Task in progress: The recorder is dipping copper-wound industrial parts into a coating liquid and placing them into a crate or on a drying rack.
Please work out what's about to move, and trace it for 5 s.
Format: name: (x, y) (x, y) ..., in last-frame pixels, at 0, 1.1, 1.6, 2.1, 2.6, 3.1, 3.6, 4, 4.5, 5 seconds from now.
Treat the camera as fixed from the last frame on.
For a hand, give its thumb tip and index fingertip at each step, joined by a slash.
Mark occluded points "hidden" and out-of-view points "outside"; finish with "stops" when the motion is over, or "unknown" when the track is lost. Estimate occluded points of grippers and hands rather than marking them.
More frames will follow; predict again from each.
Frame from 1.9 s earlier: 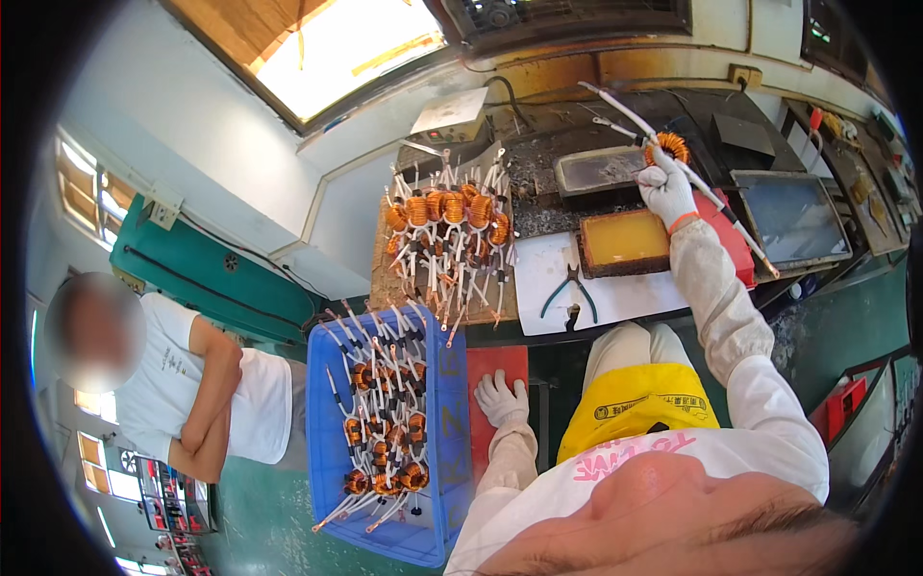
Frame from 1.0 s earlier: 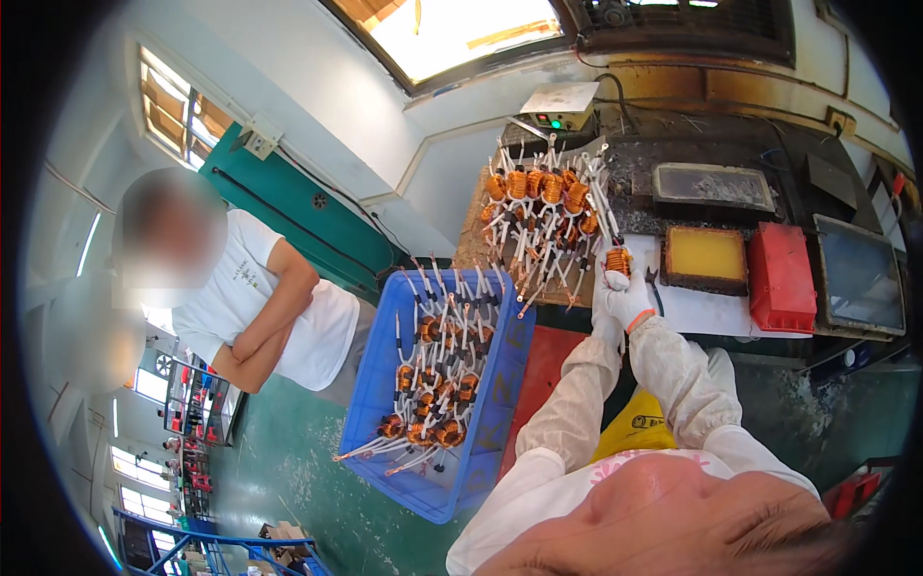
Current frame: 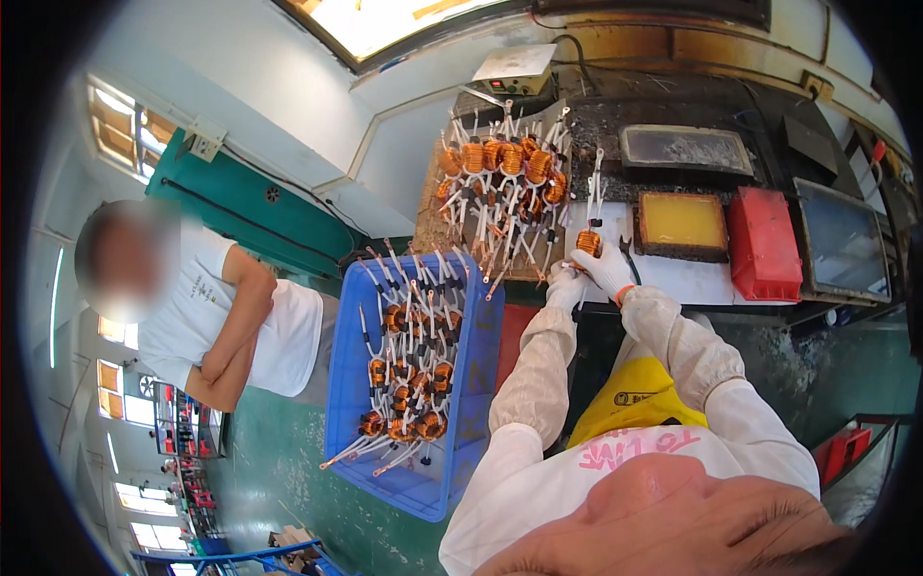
left hand: (588, 277)/(574, 269) (586, 228)/(559, 212) (599, 237)/(576, 207) (606, 233)/(577, 204) (597, 238)/(570, 208) (605, 231)/(575, 204) (573, 214)/(581, 219) (604, 234)/(583, 214) (596, 235)/(575, 203) (598, 239)/(582, 209)
right hand: (574, 253)/(590, 249) (575, 264)/(585, 252) (584, 248)/(571, 239) (580, 274)/(573, 257) (586, 248)/(566, 243) (574, 261)/(589, 250) (581, 269)/(610, 253) (581, 263)/(600, 244) (576, 256)/(589, 241) (572, 269)/(571, 246)

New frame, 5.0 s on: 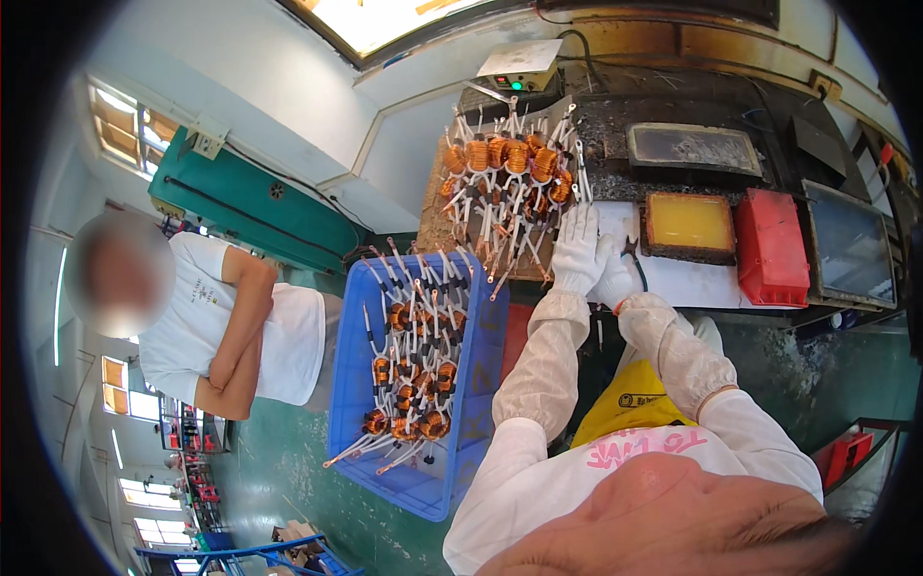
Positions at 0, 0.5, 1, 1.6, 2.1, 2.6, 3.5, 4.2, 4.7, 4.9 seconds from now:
copper-wound coil with white leads: (588, 256) (597, 252) (598, 249) (605, 249) (601, 244) (595, 244) (605, 245) (606, 244) (595, 247) (596, 248)
left hand: (606, 237)/(591, 206) (601, 234)/(580, 207) (606, 229)/(585, 201) (600, 225)/(584, 221) (597, 221)/(578, 207) (610, 248)/(582, 251) (618, 250)/(586, 252) (620, 253)/(588, 249) (607, 258)/(577, 255) (608, 258)/(579, 255)
right hand: (579, 267)/(579, 243) (591, 258)/(603, 244) (589, 256)/(605, 239) (587, 262)/(613, 249) (586, 256)/(608, 245) (592, 259)/(599, 250) (602, 272)/(617, 255) (614, 282)/(614, 267) (603, 289)/(601, 277) (605, 289)/(604, 279)

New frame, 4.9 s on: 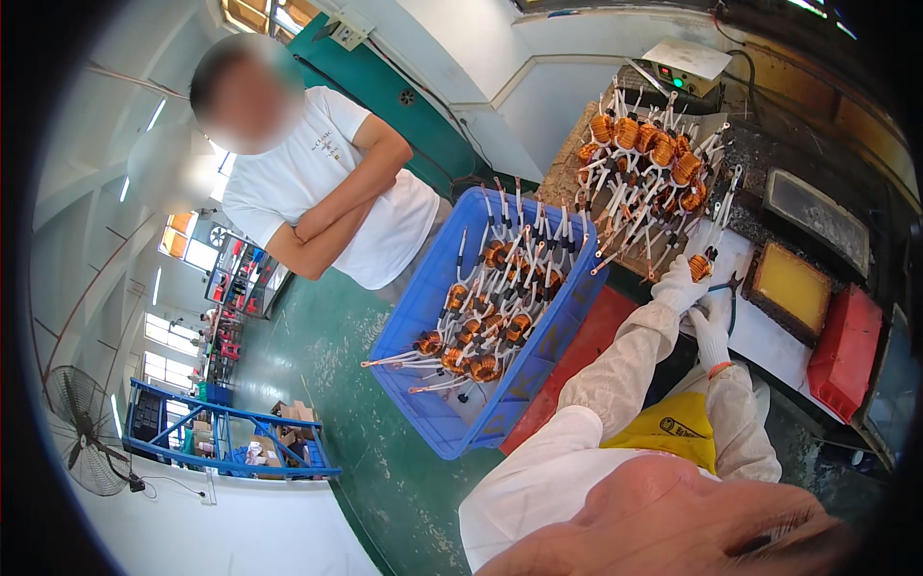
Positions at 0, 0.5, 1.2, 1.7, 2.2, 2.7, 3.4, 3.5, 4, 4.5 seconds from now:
left hand: (707, 282)/(681, 267) (707, 282)/(681, 267) (712, 285)/(685, 268) (709, 285)/(682, 267) (684, 275)/(680, 262) (704, 282)/(678, 269) (707, 280)/(680, 268) (703, 280)/(675, 268) (697, 281)/(673, 265) (695, 281)/(670, 264)
right hand: (692, 310)/(694, 300) (701, 303)/(707, 292) (720, 266)/(729, 255) (710, 252)/(717, 245) (700, 245)/(698, 241) (736, 261)/(748, 238) (737, 255)/(741, 228) (743, 243)/(742, 216) (774, 239)/(774, 228) (895, 312)/(896, 298)

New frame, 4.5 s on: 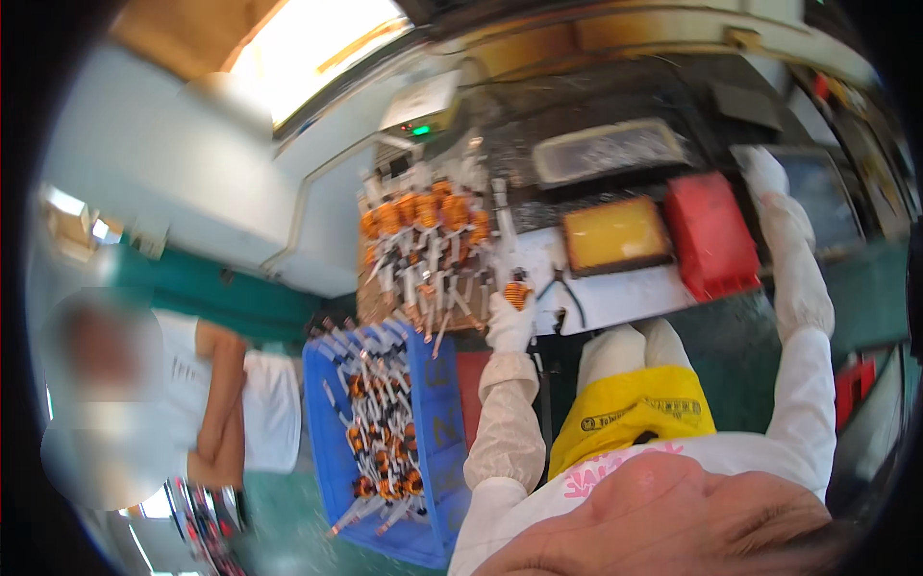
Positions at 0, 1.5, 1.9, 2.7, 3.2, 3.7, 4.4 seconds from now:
copper-wound coil with white leads: (516, 294) (527, 288) stops
thin metal scraper strip: hidden hidden hidden (508, 123) (517, 136) (511, 131) (538, 142)
left hand: (532, 297)/(502, 297) (539, 294)/(512, 299) (545, 292)/(518, 294) stops

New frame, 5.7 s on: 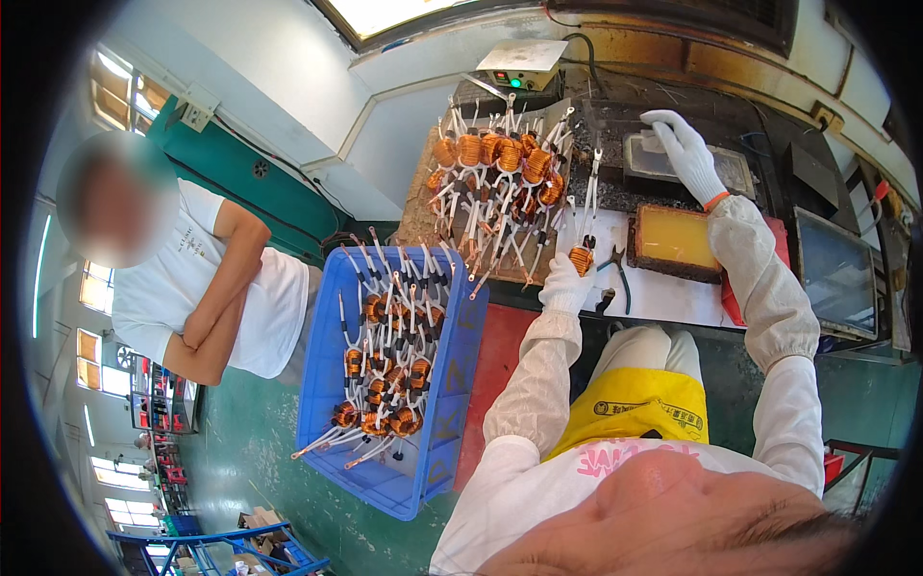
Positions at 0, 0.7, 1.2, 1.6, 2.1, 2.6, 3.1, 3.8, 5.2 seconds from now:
thin metal scraper strip: (623, 121) (625, 126) (622, 112) (627, 122) (629, 133) (638, 136) (645, 144) stops
right hand: (659, 124)/(648, 117) (660, 128)/(649, 123) (654, 119)/(645, 115) (654, 125)/(649, 120) (660, 128)/(651, 124) (668, 123)/(657, 121) (690, 132)/(671, 137) (695, 133)/(674, 138) (680, 137)/(665, 139)

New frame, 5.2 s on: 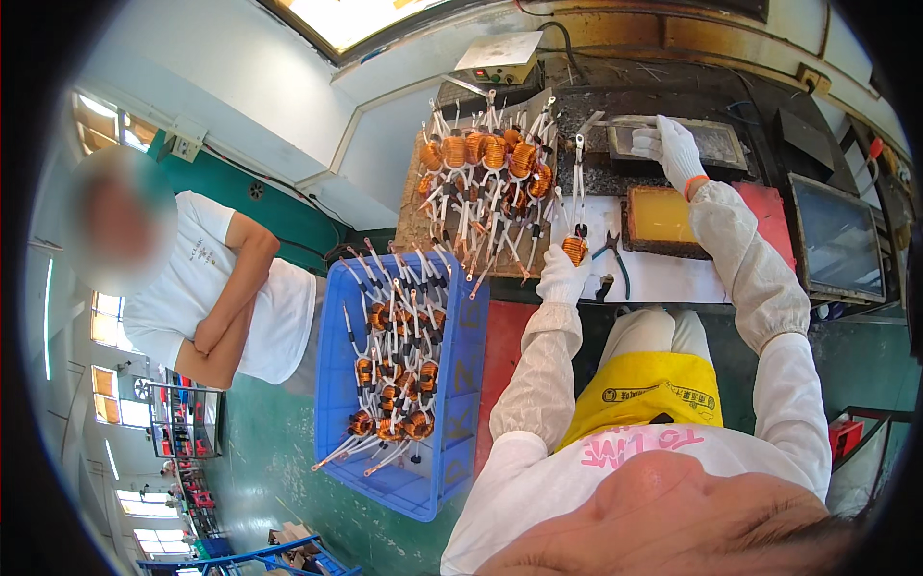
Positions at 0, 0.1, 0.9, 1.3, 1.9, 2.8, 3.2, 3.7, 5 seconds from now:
copper-wound coil with white leads: (574, 251) (574, 251) (573, 248) (576, 247) (581, 248) (574, 247) (493, 190) (461, 144) (463, 150)
thin metal scraper strip: (625, 125) (626, 125) (639, 114) (626, 135) (789, 154) hidden hidden hidden hidden
left hand: (589, 256)/(558, 255) (589, 257)/(557, 256) (587, 256)/(555, 256) (589, 256)/(557, 254) (585, 258)/(554, 256) (580, 253)/(549, 250) (505, 184)/(490, 191) (477, 144)/(450, 159) (528, 265)/(517, 255)
right hand: (661, 114)/(646, 118) (661, 115)/(646, 119) (679, 108)/(665, 111) (675, 129)/(661, 132) (802, 142)/(804, 143) (778, 213)/(765, 202) (769, 215)/(758, 206) stops

